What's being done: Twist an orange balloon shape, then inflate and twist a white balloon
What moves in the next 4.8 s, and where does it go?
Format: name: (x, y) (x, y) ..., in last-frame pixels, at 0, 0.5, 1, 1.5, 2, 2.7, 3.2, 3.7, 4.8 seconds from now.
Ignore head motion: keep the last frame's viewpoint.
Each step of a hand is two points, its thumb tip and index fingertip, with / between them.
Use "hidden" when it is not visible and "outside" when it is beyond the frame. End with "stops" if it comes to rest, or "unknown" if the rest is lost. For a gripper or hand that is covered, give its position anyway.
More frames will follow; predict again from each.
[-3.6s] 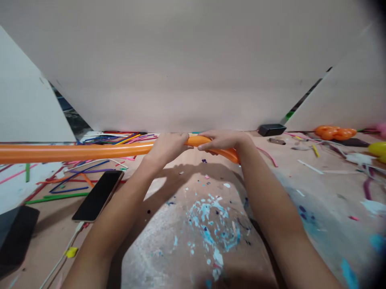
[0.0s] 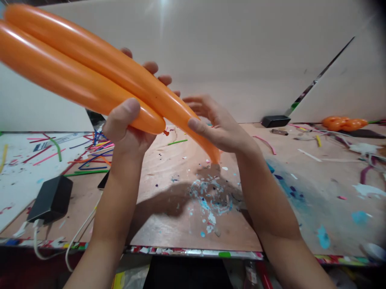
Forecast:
long orange balloon: (112, 76) (145, 90) (141, 86) (154, 95) (162, 113) (154, 91) (145, 88) (163, 108) (171, 89)
left hand: (152, 100)/(139, 61) (151, 110)/(162, 76) (163, 99)/(177, 75) (163, 88)/(169, 92) (162, 92)/(160, 97) (155, 96)/(170, 81) (144, 91)/(157, 73) (141, 82)/(156, 82) (172, 93)/(187, 101)
right hand: (187, 122)/(181, 107) (187, 124)/(177, 144) (180, 128)/(188, 139) (182, 120)/(180, 119) (177, 124)/(178, 117) (177, 130)/(184, 116) (179, 127)/(177, 116) (168, 137)/(173, 121) (186, 116)/(181, 118)

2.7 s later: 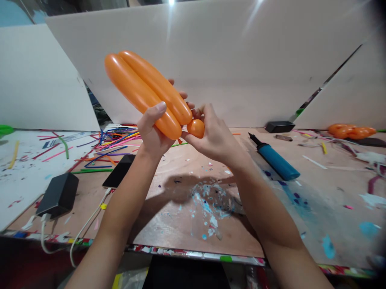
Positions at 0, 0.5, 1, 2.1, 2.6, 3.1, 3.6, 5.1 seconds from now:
long orange balloon: (163, 95) (156, 92) (171, 111) (179, 93) (189, 95) (199, 87) (197, 90) (181, 91)
left hand: (165, 100)/(178, 86) (156, 96)/(168, 79) (153, 87)/(165, 87) (179, 97)/(193, 105) (174, 94)/(198, 111) (200, 104)/(196, 104) (180, 95)/(199, 99) (195, 102)/(186, 97)
right hand: (183, 132)/(190, 119) (185, 129)/(184, 118) (174, 138)/(180, 123) (192, 119)/(187, 121) (194, 110)/(195, 117) (198, 113)/(194, 114) (200, 109)/(198, 111) (190, 117)/(189, 121)

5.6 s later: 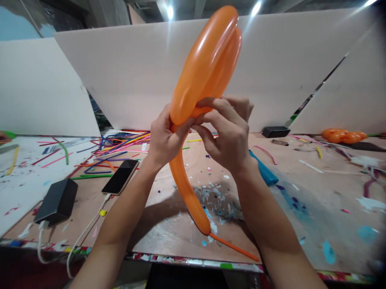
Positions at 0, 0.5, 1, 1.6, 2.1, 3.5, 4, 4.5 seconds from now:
long orange balloon: (188, 100) (187, 113) (185, 111) (187, 115) (179, 107) (197, 99) (199, 99) (194, 103)
left hand: (193, 120)/(189, 112) (196, 136)/(189, 127) (182, 130)/(181, 124) (176, 131)/(179, 125) (178, 120)/(175, 116) (193, 115)/(192, 115) (200, 109)/(198, 114) (197, 107)/(197, 116)
right hand: (196, 124)/(194, 123) (193, 126)/(192, 125) (200, 126)/(194, 115) (201, 135)/(197, 118) (218, 109)/(221, 126) (192, 119)/(190, 116) (200, 113)/(199, 116) (197, 112)/(196, 114)

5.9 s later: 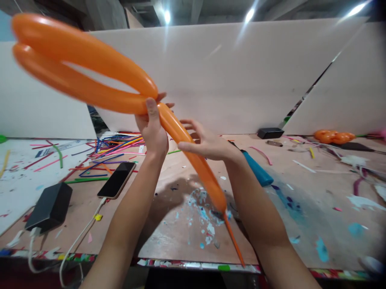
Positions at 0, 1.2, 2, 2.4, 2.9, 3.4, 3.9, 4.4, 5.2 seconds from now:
long orange balloon: (139, 90) (126, 97) (129, 92) (155, 83) (149, 104) (149, 108) (178, 124) (193, 127) (196, 123)
left hand: (150, 96)/(156, 92) (170, 104)/(164, 115) (175, 104)/(167, 115) (169, 102)/(170, 112) (175, 106)/(166, 110) (161, 104)/(155, 106) (167, 128)/(170, 120) (178, 137)/(181, 141) (187, 141)/(190, 134)

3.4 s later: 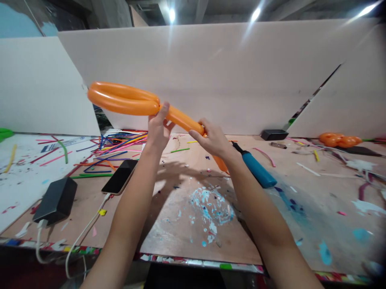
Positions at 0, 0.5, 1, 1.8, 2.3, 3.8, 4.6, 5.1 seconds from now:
long orange balloon: (156, 106) (184, 123) (199, 126) (202, 122) (195, 126) (193, 141) (191, 156) (211, 110)
left hand: (168, 102)/(162, 104) (173, 127)/(176, 119) (183, 136)/(186, 139) (193, 140)/(195, 133) (185, 137)/(187, 130) (192, 139)/(199, 126) (198, 161)/(205, 153) (172, 117)/(194, 116)
right hand: (190, 131)/(197, 131) (203, 123)/(211, 111) (204, 129)/(202, 118) (215, 116)/(209, 107) (203, 127)/(200, 120) (200, 138)/(193, 129) (206, 149)/(205, 151) (215, 123)/(207, 123)

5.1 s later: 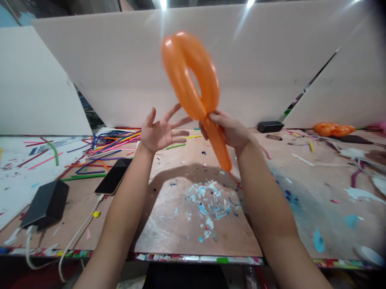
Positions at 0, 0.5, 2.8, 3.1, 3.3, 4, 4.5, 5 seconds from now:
long orange balloon: (204, 103) (180, 111) (196, 143) stops
blue and black balloon pump: (259, 167) (259, 167) (244, 157) (243, 157) (242, 157) (243, 153) (206, 149) (207, 146)
uninflated white balloon: hidden hidden hidden hidden hidden (135, 116) (169, 88) (187, 112)
left hand: (161, 112)/(186, 110) (177, 104)/(182, 107) (135, 153)/(138, 151) (133, 150)/(133, 146) (136, 149)/(135, 143) (136, 115)/(134, 117) (170, 92)/(169, 92) (187, 109)/(190, 113)
right hand: (207, 117)/(200, 117) (181, 130)/(177, 131) (234, 152)/(237, 149) unknown

